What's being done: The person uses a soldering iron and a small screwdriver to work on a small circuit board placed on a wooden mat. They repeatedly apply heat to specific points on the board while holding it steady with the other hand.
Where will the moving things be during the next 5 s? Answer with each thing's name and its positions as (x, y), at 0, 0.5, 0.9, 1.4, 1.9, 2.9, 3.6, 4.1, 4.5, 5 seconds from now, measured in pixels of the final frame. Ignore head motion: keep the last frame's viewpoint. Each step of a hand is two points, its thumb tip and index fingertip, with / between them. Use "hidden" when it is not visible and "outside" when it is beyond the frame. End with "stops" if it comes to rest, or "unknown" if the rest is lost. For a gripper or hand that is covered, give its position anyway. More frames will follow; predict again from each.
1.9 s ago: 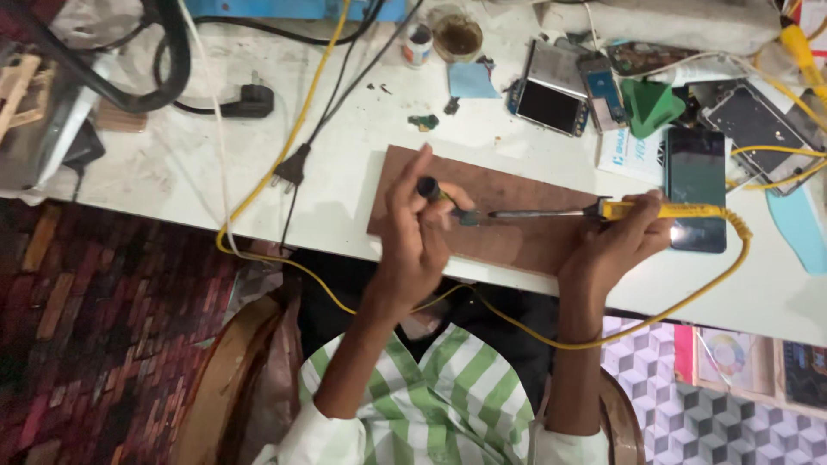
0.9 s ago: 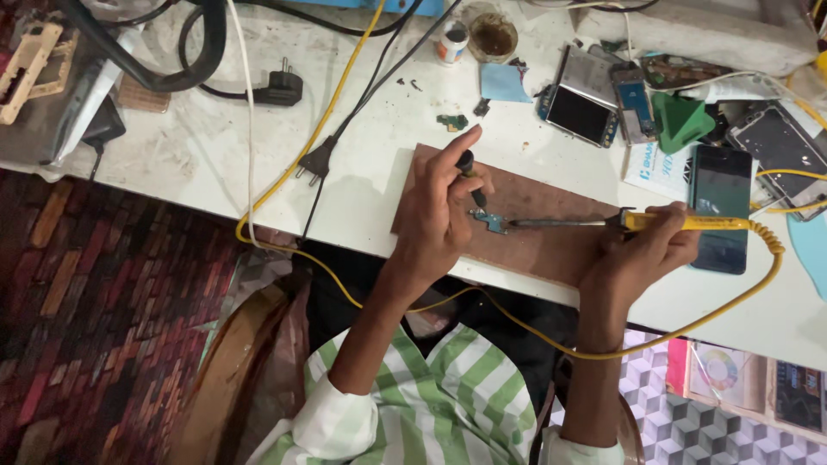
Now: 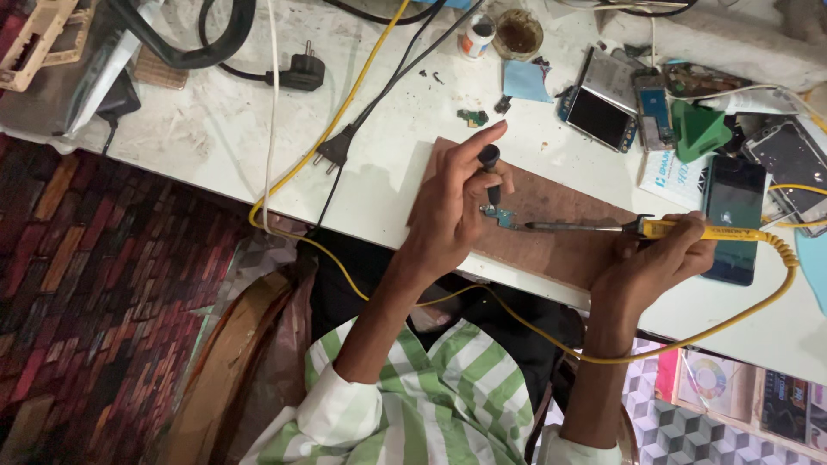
yellow soldering iron: (656, 229) (654, 225) (648, 228) (649, 225) (642, 227) (633, 226) (634, 233) (648, 223) (644, 217) (642, 209)
small black screwdriver: (491, 177) (498, 177) (500, 181) (504, 181) (500, 182) (478, 160) (517, 168) (529, 183) (534, 184) (516, 168)
left hand: (477, 176)/(498, 124) (482, 182)/(505, 125) (488, 188)/(508, 125) (487, 190)/(514, 130) (485, 190)/(508, 130) (470, 157)/(478, 110) (508, 167)/(536, 134) (513, 187)/(558, 149) (512, 188)/(562, 152) (498, 183)/(541, 132)
right hand: (703, 221)/(682, 227) (701, 218)/(681, 225) (697, 218)/(679, 227) (697, 215)/(678, 224) (686, 215)/(667, 222) (645, 204)/(642, 217) (613, 199)/(621, 225) (622, 195)/(628, 225) (617, 188)/(627, 222) (614, 200)/(618, 210)

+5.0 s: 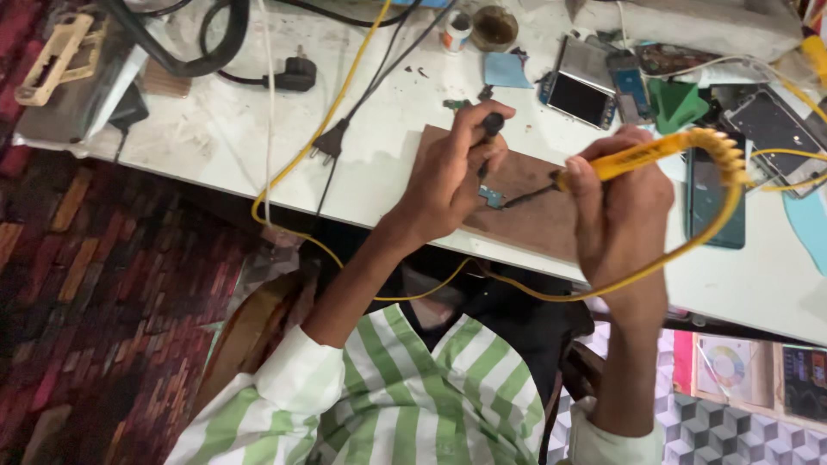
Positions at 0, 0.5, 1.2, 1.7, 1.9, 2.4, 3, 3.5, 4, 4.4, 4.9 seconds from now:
yellow soldering iron: (605, 168) (632, 179) (715, 204) (647, 71) (589, 54) (565, 65) (570, 62) (556, 63) (555, 63) (555, 57) (561, 57)
small black screwdriver: (487, 147) (481, 141) (471, 143) (464, 142) (469, 151) (462, 158) (460, 160) (462, 159) (463, 163) (464, 158) (461, 156)
left hand: (473, 165)/(505, 108) (468, 154)/(494, 100) (465, 148)/(478, 97) (453, 146)/(465, 98) (457, 145)/(467, 103) (460, 151)/(464, 112) (459, 149)/(461, 111) stops
right hand: (576, 162)/(584, 174) (620, 152)/(630, 173) (760, 203)/(726, 206) (626, 55)/(635, 39) (574, 54)/(585, 36) (552, 74)/(566, 47) (562, 76)/(572, 45) (556, 81)/(560, 52) (553, 80)/(557, 52) (555, 74)/(554, 52) (557, 74)/(564, 44)

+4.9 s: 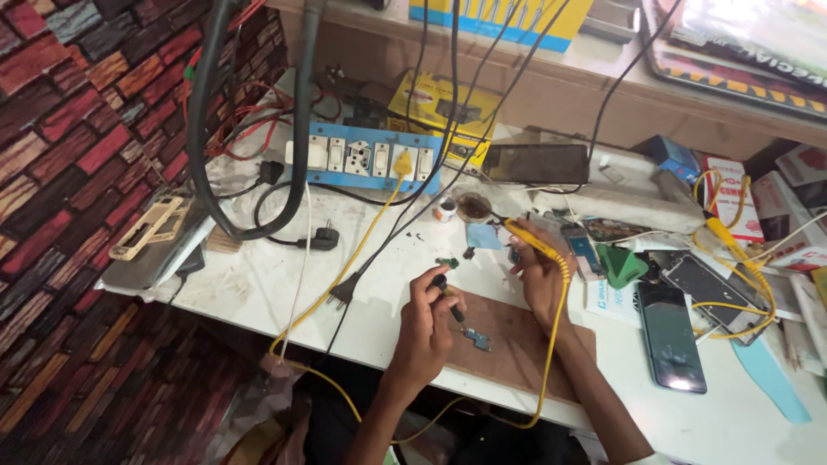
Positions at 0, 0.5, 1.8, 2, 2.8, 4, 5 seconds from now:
yellow soldering iron: (517, 230) (525, 231) (610, 360) (608, 358) (602, 363) (602, 362) (593, 360)
small black screwdriver: (450, 300) (448, 301) (447, 299) (449, 299) (448, 305) (447, 305) (431, 301)
left hand: (447, 298)/(444, 267) (448, 296)/(443, 267) (439, 298)/(436, 268) (446, 298)/(439, 272) (444, 303)/(437, 275) (441, 304)/(435, 273) (432, 301)/(425, 279)
right hand: (516, 241)/(518, 222) (523, 239)/(525, 219) (647, 355)/(627, 364) (641, 349)/(627, 362) (636, 353)/(619, 370) (639, 354)/(625, 364) (614, 346)/(606, 375)

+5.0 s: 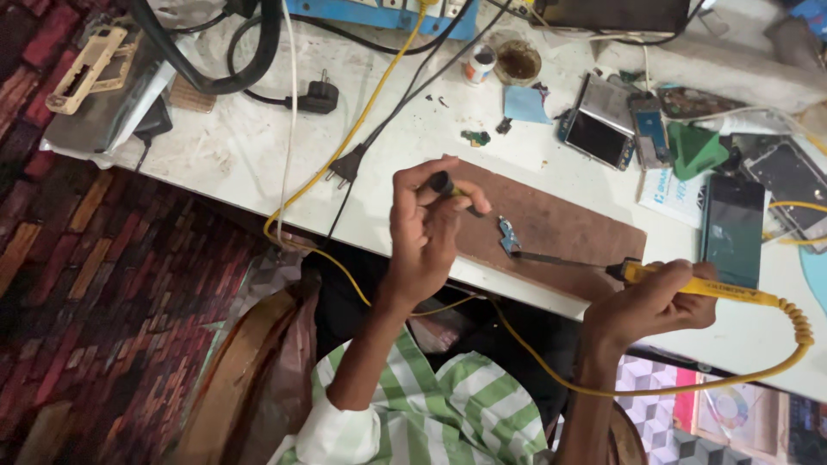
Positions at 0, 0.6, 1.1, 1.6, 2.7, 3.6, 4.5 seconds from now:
yellow soldering iron: (645, 275) (644, 270) (648, 270) (634, 266) (631, 263) (628, 94) (606, 100)
small black screwdriver: (459, 196) (538, 200) (512, 211) (513, 203) (497, 204) (471, 192) (463, 204)
small blue circuit board: (508, 235) (525, 244) (518, 242) (514, 243) (502, 246) (509, 240) (507, 225)
left hand: (459, 197)/(453, 165) (521, 209)/(561, 166) (507, 208)/(531, 174) (509, 204)/(533, 170) (498, 197)/(509, 150) (476, 198)/(474, 164) (463, 206)/(464, 182)
right hand: (678, 263)/(656, 293) (671, 251)/(654, 279) (666, 248)/(653, 275) (644, 248)/(633, 271) (643, 234)/(627, 271) (618, 102)/(625, 75) (598, 110)/(605, 88)

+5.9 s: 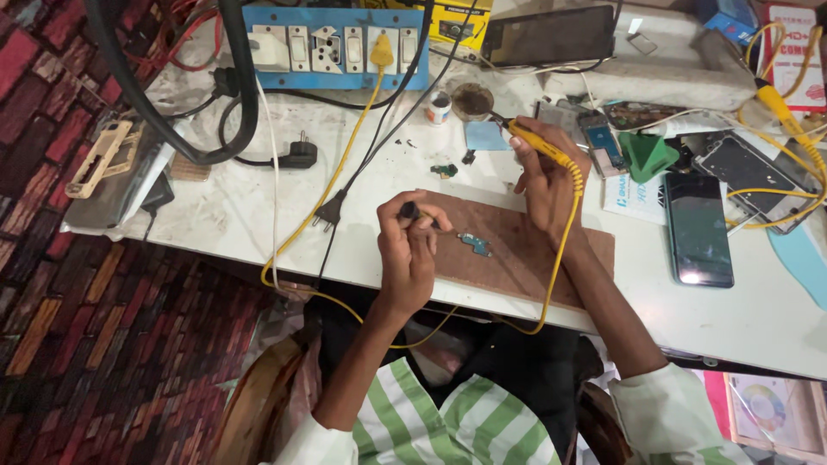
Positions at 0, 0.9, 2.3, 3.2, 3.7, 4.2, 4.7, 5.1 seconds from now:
yellow soldering iron: (523, 133) (525, 132) (522, 136) (512, 137) (623, 146) (652, 280) (636, 276) (621, 266)
small black screwdriver: (425, 220) (488, 242) (457, 248) (438, 232) (430, 231) (452, 218) (445, 221) (449, 225)
small blue circuit board: (474, 243) (495, 265) (486, 260) (480, 260) (480, 259) (480, 259) (472, 253) (466, 257)
left hand: (421, 217)/(421, 197) (489, 242)/(494, 215) (454, 247)/(461, 224) (435, 228)/(441, 204) (425, 229)/(426, 205) (447, 205)/(456, 184) (444, 217)/(455, 198) (449, 215)/(458, 195)
right hand: (516, 140)/(519, 123) (518, 139)/(519, 120) (517, 141)/(520, 121) (508, 142)/(509, 125) (647, 147)/(630, 136) (701, 278)/(663, 278) (676, 265)/(652, 270) (645, 256)/(636, 262)

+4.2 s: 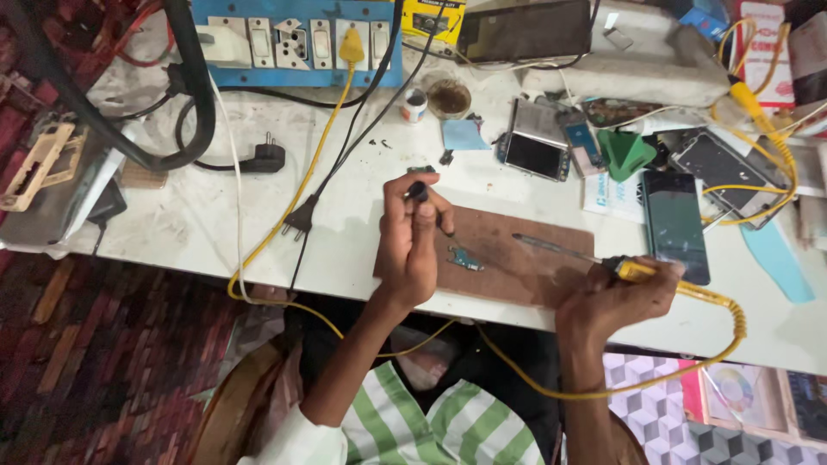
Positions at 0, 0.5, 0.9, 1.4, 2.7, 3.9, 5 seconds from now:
yellow soldering iron: (633, 270) (616, 265) (602, 256) (610, 241) (596, 244) (597, 246) (599, 282)
small blue circuit board: (465, 258) (455, 250) (449, 254) (458, 251) (453, 252) (460, 253) (453, 251)
left hand: (428, 200)/(437, 177) (425, 213)/(436, 192) (431, 210)/(439, 188) (439, 205)/(445, 180) (434, 214)/(441, 176) (432, 224)/(444, 177) (433, 221)/(440, 177)
right hand: (680, 268)/(644, 268) (656, 254)/(632, 259) (626, 246)/(617, 251) (645, 226)/(633, 240) (633, 227)/(613, 244) (631, 228)/(601, 254) (627, 269)/(594, 285)

